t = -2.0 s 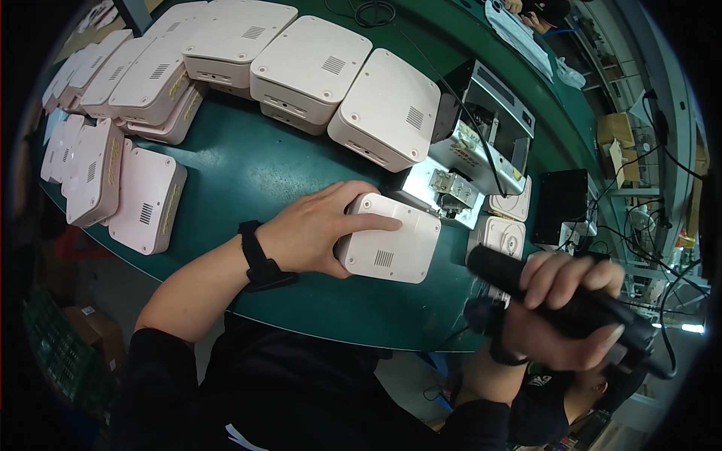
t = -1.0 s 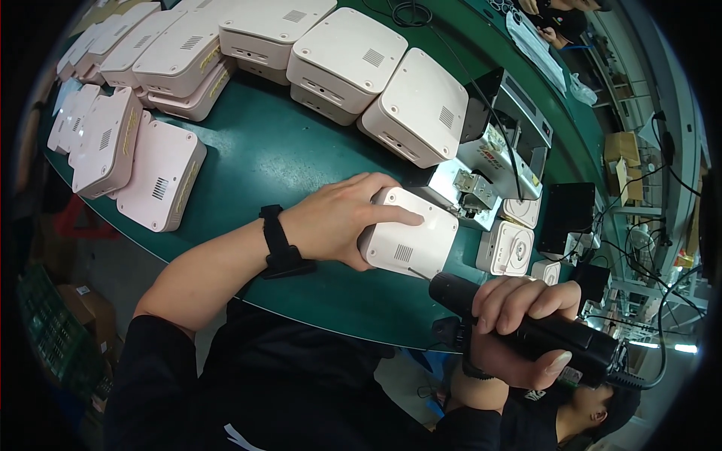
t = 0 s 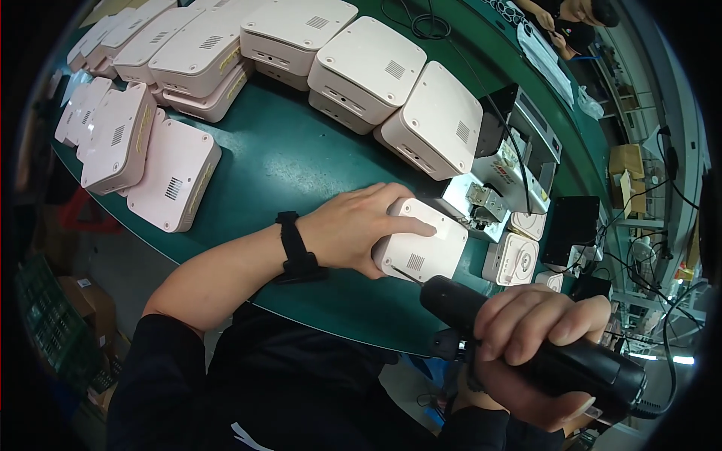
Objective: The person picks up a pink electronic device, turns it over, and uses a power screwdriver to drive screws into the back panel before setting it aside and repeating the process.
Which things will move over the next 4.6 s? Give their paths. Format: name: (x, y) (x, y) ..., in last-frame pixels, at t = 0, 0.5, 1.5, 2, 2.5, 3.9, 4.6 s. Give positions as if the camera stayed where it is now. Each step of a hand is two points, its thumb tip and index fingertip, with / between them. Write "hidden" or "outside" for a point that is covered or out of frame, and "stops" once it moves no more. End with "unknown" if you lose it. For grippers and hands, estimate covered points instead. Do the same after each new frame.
black power screwdriver: (532, 344) (524, 349) (532, 417) (590, 325) (590, 249) (589, 258) (603, 285)
pink square electronic device: (422, 241) (422, 242) (470, 306) stops
pink square electronic device: (175, 176) (175, 176) (168, 175) (344, 239) (418, 259) (434, 257) (434, 255)
left hand: (383, 265)/(432, 233) (376, 267)/(427, 232) (271, 236)/(265, 176) (318, 283)/(359, 266) (374, 286)/(418, 244) (390, 280)/(437, 240) (392, 279)/(437, 239)
right hand: (583, 419)/(572, 322) (485, 391)/(507, 309) (542, 439)/(535, 396) (625, 340)/(611, 295) (636, 251)/(609, 218) (632, 261)/(608, 228) (647, 307)/(633, 259)

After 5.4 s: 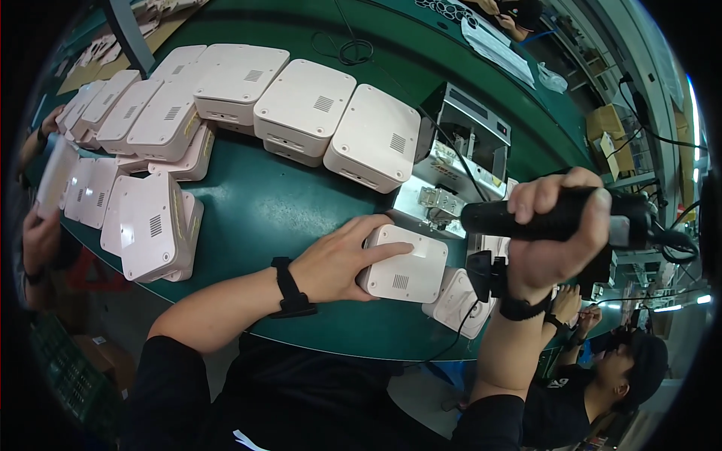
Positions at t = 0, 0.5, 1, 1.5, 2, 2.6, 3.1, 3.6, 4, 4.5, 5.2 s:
black power screwdriver: (555, 216) (534, 244) (524, 248) (538, 235) (543, 231) (530, 249) (518, 248) (505, 241) (542, 252) (541, 288) (515, 313)
pink square electronic device: (404, 265) (403, 266) (404, 267) (413, 268) (414, 268) (414, 269) (415, 269) (415, 270) (394, 265) (387, 254) (387, 255)
left hand: (375, 294)/(411, 249) (374, 294)/(409, 251) (376, 294)/(411, 251) (385, 293)/(420, 253) (385, 295)/(421, 254) (390, 294)/(422, 254) (386, 292)/(422, 254) (389, 296)/(420, 258) (366, 290)/(400, 252) (354, 280)/(391, 240) (353, 282)/(391, 240)
right hand: (610, 203)/(571, 177) (586, 232)/(548, 208) (565, 233)/(531, 215) (597, 218)/(554, 195) (604, 221)/(560, 190) (603, 237)/(553, 204) (592, 249)/(539, 204) (562, 233)/(513, 204) (601, 244)/(557, 210) (609, 285)/(567, 249) (565, 317)/(530, 284)

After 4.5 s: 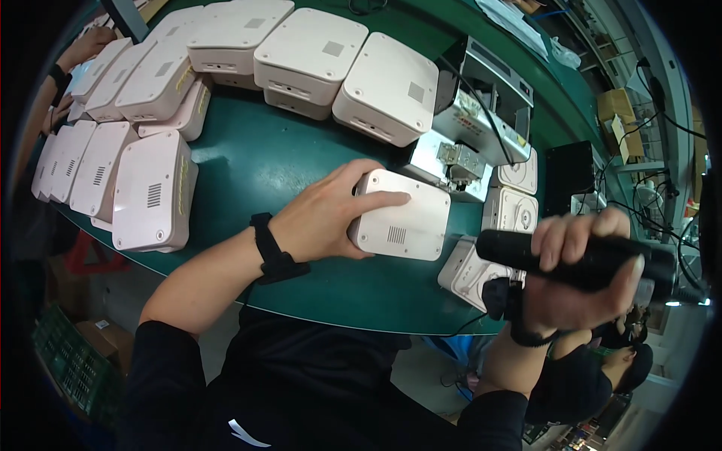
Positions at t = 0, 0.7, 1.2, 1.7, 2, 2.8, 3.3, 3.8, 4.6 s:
black power screwdriver: (575, 257) (546, 284) (579, 192) (523, 290) (519, 300) (539, 288) (463, 304) (580, 402) (519, 439)
pink square electronic device: (402, 215) (403, 219) (402, 217) (399, 219) (399, 217) (400, 218) (393, 218) (425, 233) (531, 315)
left hand: (364, 245)/(407, 200) (363, 246)/(407, 200) (370, 247)/(407, 202) (371, 246)/(406, 199) (370, 246)/(407, 200) (376, 246)/(411, 201) (371, 247)/(405, 202) (374, 263)/(394, 199) (523, 288)/(518, 308)
right hand: (644, 260)/(602, 216) (598, 292)/(562, 253) (645, 192)/(600, 155) (594, 342)/(555, 257) (572, 335)/(535, 267) (642, 331)/(595, 247) (528, 403)/(499, 262) (588, 450)/(585, 383) outside/(525, 433)

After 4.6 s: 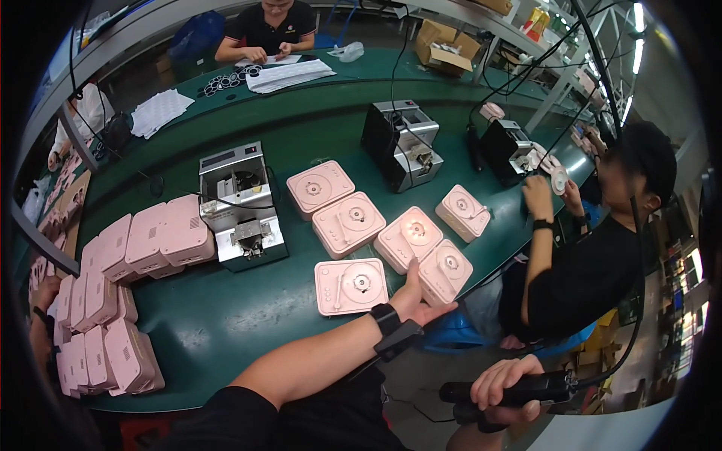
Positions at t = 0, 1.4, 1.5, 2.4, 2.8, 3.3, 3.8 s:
black power screwdriver: (508, 390) (470, 257) (471, 255) (447, 327) (372, 306) (359, 294) (346, 263)
pink square electronic device: (351, 286) (351, 286) (351, 286) (387, 240) (380, 244) stops
pink square electronic device: (443, 272) (446, 238) (446, 238) (446, 238) hidden hidden hidden
pink square electronic device: (132, 355) (132, 355) (132, 355) (132, 355) (132, 355) (202, 334) (263, 297)
pink square electronic device: (410, 238) (424, 205) (423, 205) (417, 207) stops
left hand: (421, 258)/(446, 273) (415, 244)/(427, 206) (414, 249)/(425, 208) (395, 274)/(385, 226) (176, 354)/(130, 324) (211, 380)/(213, 357) (269, 340)/(252, 284)
right hand: (535, 407)/(514, 378) (451, 260)/(458, 258) (453, 262)/(461, 259) (441, 311)/(445, 286) (381, 306)/(377, 262) (338, 304)/(348, 272) (353, 243)/(347, 231)

